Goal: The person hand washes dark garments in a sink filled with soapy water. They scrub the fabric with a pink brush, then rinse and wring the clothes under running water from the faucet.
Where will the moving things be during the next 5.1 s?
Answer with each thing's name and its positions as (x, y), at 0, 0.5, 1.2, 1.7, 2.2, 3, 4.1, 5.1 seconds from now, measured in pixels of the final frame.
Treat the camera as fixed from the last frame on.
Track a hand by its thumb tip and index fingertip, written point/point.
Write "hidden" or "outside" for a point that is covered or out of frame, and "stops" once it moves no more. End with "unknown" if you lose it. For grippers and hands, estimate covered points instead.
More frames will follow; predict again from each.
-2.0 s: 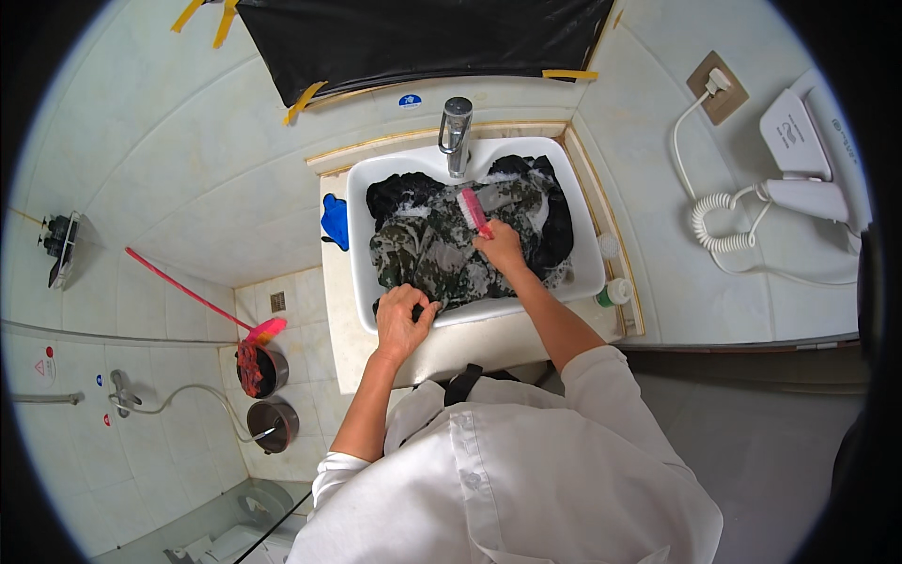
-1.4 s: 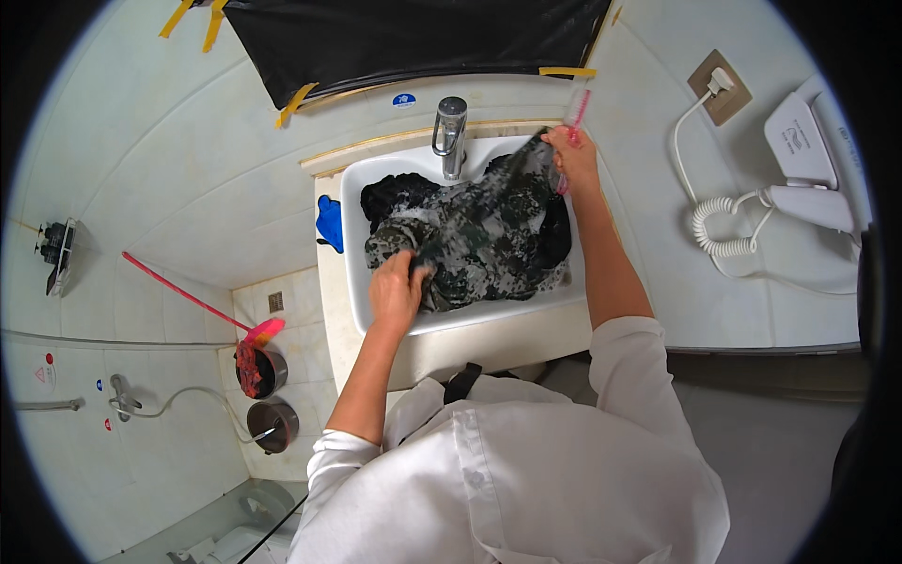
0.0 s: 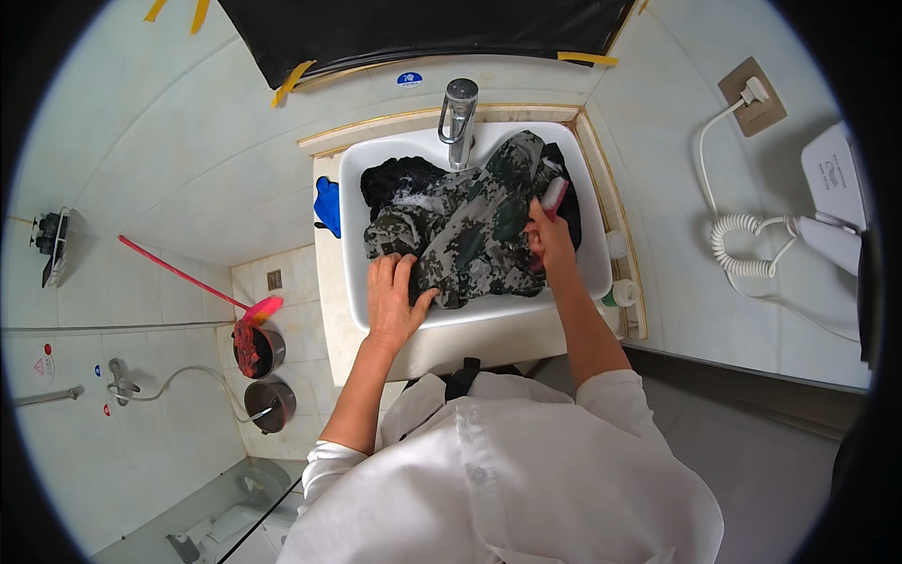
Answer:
pink scrub brush: (552, 200) (624, 132) (476, 208) (473, 219) (478, 195) (550, 173) hidden hidden
camouflage garment: (472, 233) (480, 233) (469, 247) (457, 251) (463, 239) (486, 230) (460, 241) (464, 232)
left hand: (432, 290)/(414, 257) (419, 271)/(409, 262) (430, 236)/(432, 218) (422, 204)/(420, 201) (436, 201)/(425, 190) (491, 240)/(465, 227) (475, 270)/(446, 222) (466, 230)/(435, 207)
right hand: (531, 204)/(533, 214) (579, 129)/(598, 136) (505, 217)/(489, 192) (496, 243)/(495, 217) (483, 222)/(488, 210) (543, 202)/(549, 195) (462, 237)/(471, 202) (464, 187)/(473, 192)

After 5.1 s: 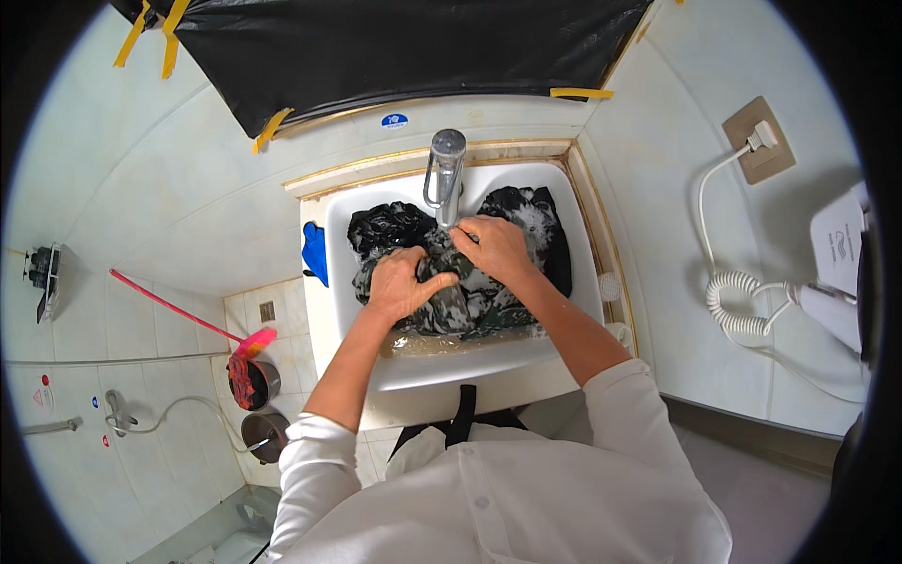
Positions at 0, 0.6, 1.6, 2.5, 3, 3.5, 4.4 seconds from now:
camouflage garment: (454, 282) (446, 294) (453, 301) (452, 295) (452, 301) (450, 293) (452, 302)
left hand: (455, 282)/(424, 255) (449, 310)/(427, 275) (472, 352)/(441, 291) (446, 306)/(415, 282) (467, 328)/(432, 273) (455, 260)/(423, 253) (458, 283)/(427, 266)
right hand: (453, 237)/(463, 239) (452, 296)/(452, 275) (470, 339)/(458, 300) (458, 277)/(463, 254) (462, 303)/(455, 263) (455, 247)/(464, 243) (455, 284)/(465, 270)

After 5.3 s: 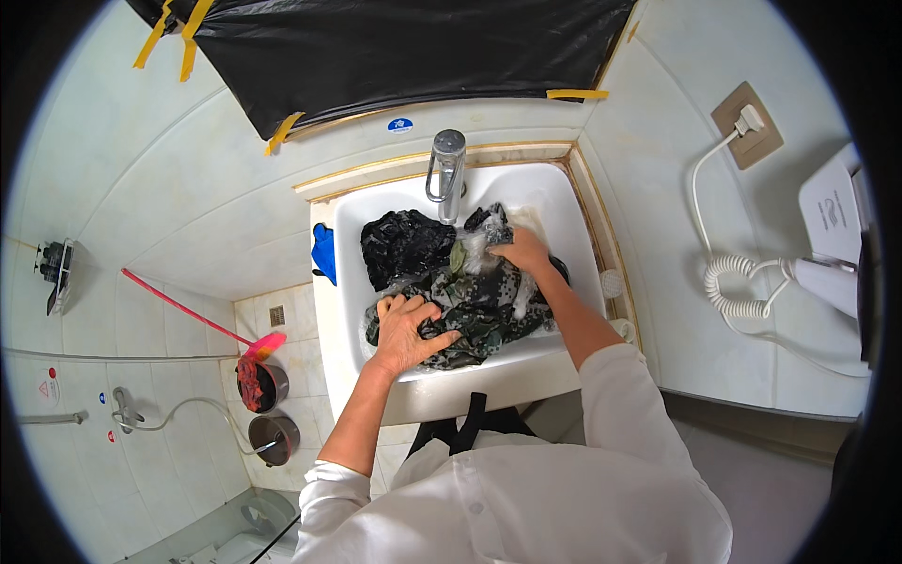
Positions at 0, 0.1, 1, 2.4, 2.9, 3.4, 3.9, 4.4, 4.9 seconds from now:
black garment: (536, 261) (504, 231) (523, 255) (514, 263) (506, 242) (514, 250) (505, 245) stops
left hand: (455, 338)/(434, 324) (453, 339)/(433, 325) (500, 299)/(489, 233) (502, 278)/(489, 258) (484, 244)/(465, 225) (495, 291)/(487, 259) (486, 245)/(467, 249) (498, 288)/(485, 240) (489, 251)/(479, 251)
right hand: (492, 251)/(505, 224) (500, 236)/(506, 220) (498, 269)/(517, 234) (516, 277)/(505, 253) (505, 219)/(506, 214) (506, 291)/(503, 265) (496, 238)/(502, 240) (511, 283)/(507, 252) (505, 256)/(506, 255)

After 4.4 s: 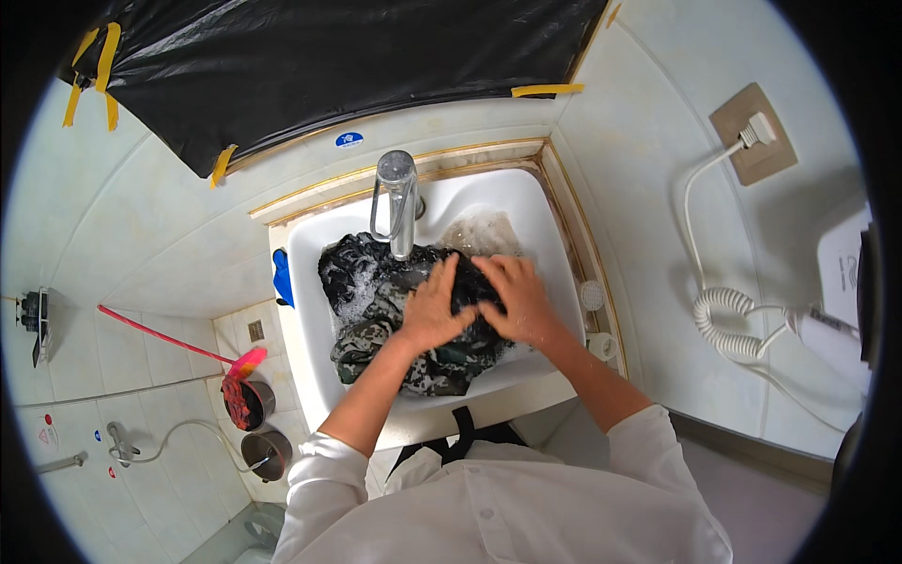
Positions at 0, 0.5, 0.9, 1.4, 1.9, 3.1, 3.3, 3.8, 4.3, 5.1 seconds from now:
camouflage garment: (416, 355) (416, 355) (391, 350) (358, 368) (417, 388) (435, 370) (435, 370) (427, 338) (431, 365) (411, 337)
black garment: (471, 282) (470, 274) (489, 302) (476, 258) stops
black garment: (359, 272) (359, 272) (359, 272) (359, 272) (389, 288) (401, 318) (402, 317) (404, 299) (402, 318) (382, 284)
left hand: (469, 307)/(452, 255) (458, 264)/(448, 264) (465, 298)/(458, 278) (458, 353)/(446, 330) (425, 345)/(408, 327) (394, 307)/(383, 288) (412, 337)/(396, 309) (383, 287)/(378, 296) (401, 338)/(385, 309) (358, 258)/(369, 275)
right hand: (481, 303)/(475, 271) (476, 266)/(478, 263) (481, 272)/(492, 269) (433, 295)/(430, 264) (389, 329)/(374, 327) (416, 314)/(403, 297) (433, 342)/(417, 325) (400, 278)/(406, 274) (436, 334)/(411, 322) (383, 268)/(395, 250)

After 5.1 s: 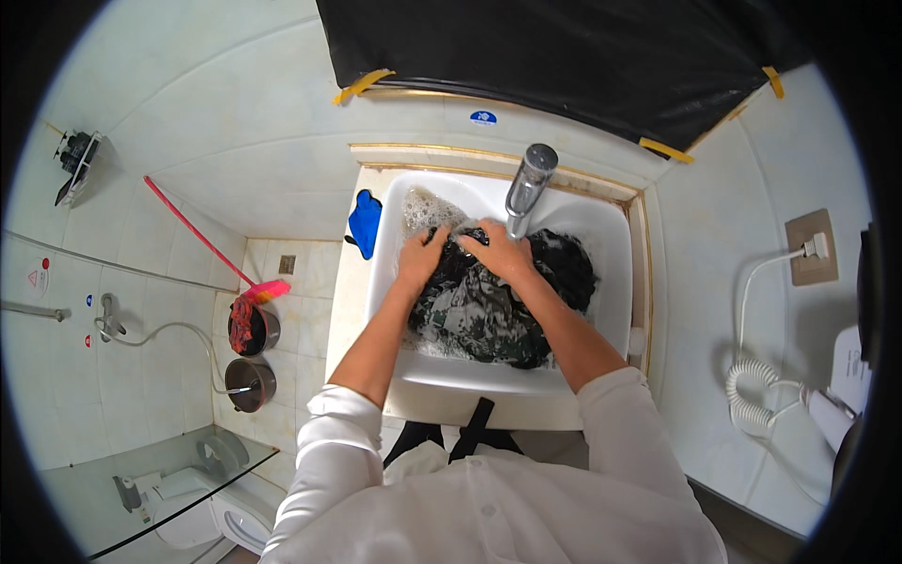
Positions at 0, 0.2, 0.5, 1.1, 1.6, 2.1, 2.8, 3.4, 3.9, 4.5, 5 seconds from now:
camouflage garment: (476, 317) (490, 346) (496, 340) (477, 316) (495, 344) (476, 319) (484, 330) stops
black garment: (561, 271) (561, 271) (561, 271) (561, 271) (561, 271) (561, 271) (548, 284) (520, 291) (533, 281) (500, 261) (537, 286)
black garment: (457, 261) (457, 295) (460, 295) (456, 270) (455, 299) (457, 280) (453, 291) (443, 277) (454, 288) (445, 270) (454, 287)
left hand: (445, 228)/(445, 248) (450, 264)/(443, 278) (460, 303)/(452, 289) (450, 236)/(442, 252) (452, 319)/(446, 286) (443, 249)/(437, 258) (418, 313)/(412, 306) (427, 301)/(420, 263) (453, 295)/(440, 258) (425, 237)/(421, 243) (452, 295)/(446, 256)
right hand: (464, 247)/(479, 235) (478, 296)/(486, 281) (473, 313)/(474, 292) (469, 247)/(478, 251) (469, 325)/(456, 286) (464, 250)/(462, 246) (551, 283)/(570, 255) (509, 300)/(505, 257) (460, 286)/(458, 262) (490, 233)/(490, 231) (466, 288)/(462, 258)

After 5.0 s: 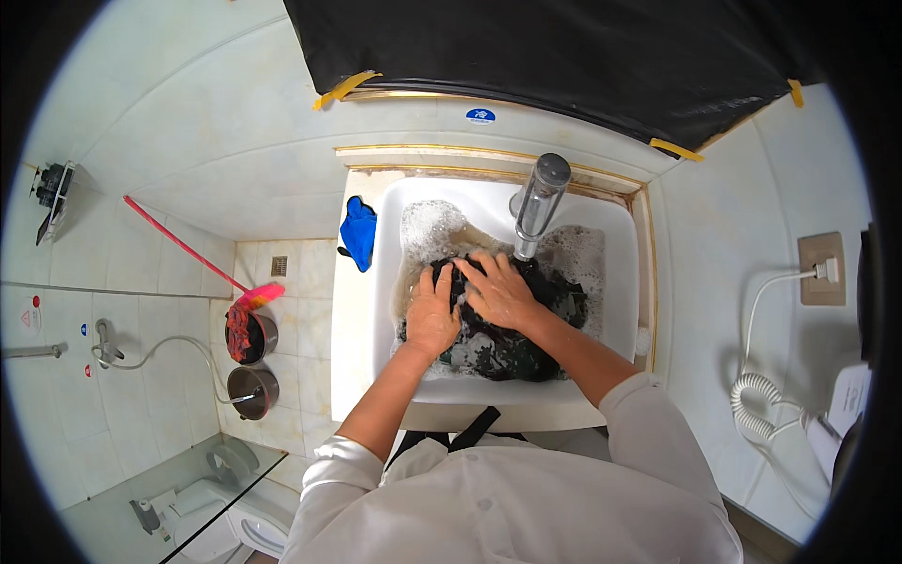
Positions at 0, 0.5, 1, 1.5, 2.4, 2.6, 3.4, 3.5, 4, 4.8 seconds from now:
camouflage garment: (490, 348) (490, 348) (490, 363) (481, 341) (511, 355) stops
black garment: (543, 293) (533, 285) (540, 299) (546, 288) (512, 283) (503, 277) (598, 297) (575, 284) (541, 271) (517, 294)
black garment: (454, 289) (453, 281) (455, 317) (464, 294) (446, 314) (442, 317) (475, 290) (447, 284) (468, 266) (439, 287)
left hand: (454, 303)/(446, 263) (446, 262)/(435, 247) (464, 323)/(457, 292) (448, 269)/(438, 277) (420, 255)/(426, 253) (394, 261)/(409, 255) (505, 313)/(493, 249) (527, 304)/(510, 252) (435, 259)/(430, 228) (491, 267)/(479, 259)
right hand: (468, 293)/(462, 263) (462, 241)/(461, 231) (473, 321)/(467, 294) (462, 260)/(467, 256) (516, 303)/(523, 268) (492, 298)/(500, 260) (568, 273)/(579, 246) (557, 271)/(569, 242) (558, 270)/(593, 242) (509, 273)/(517, 263)

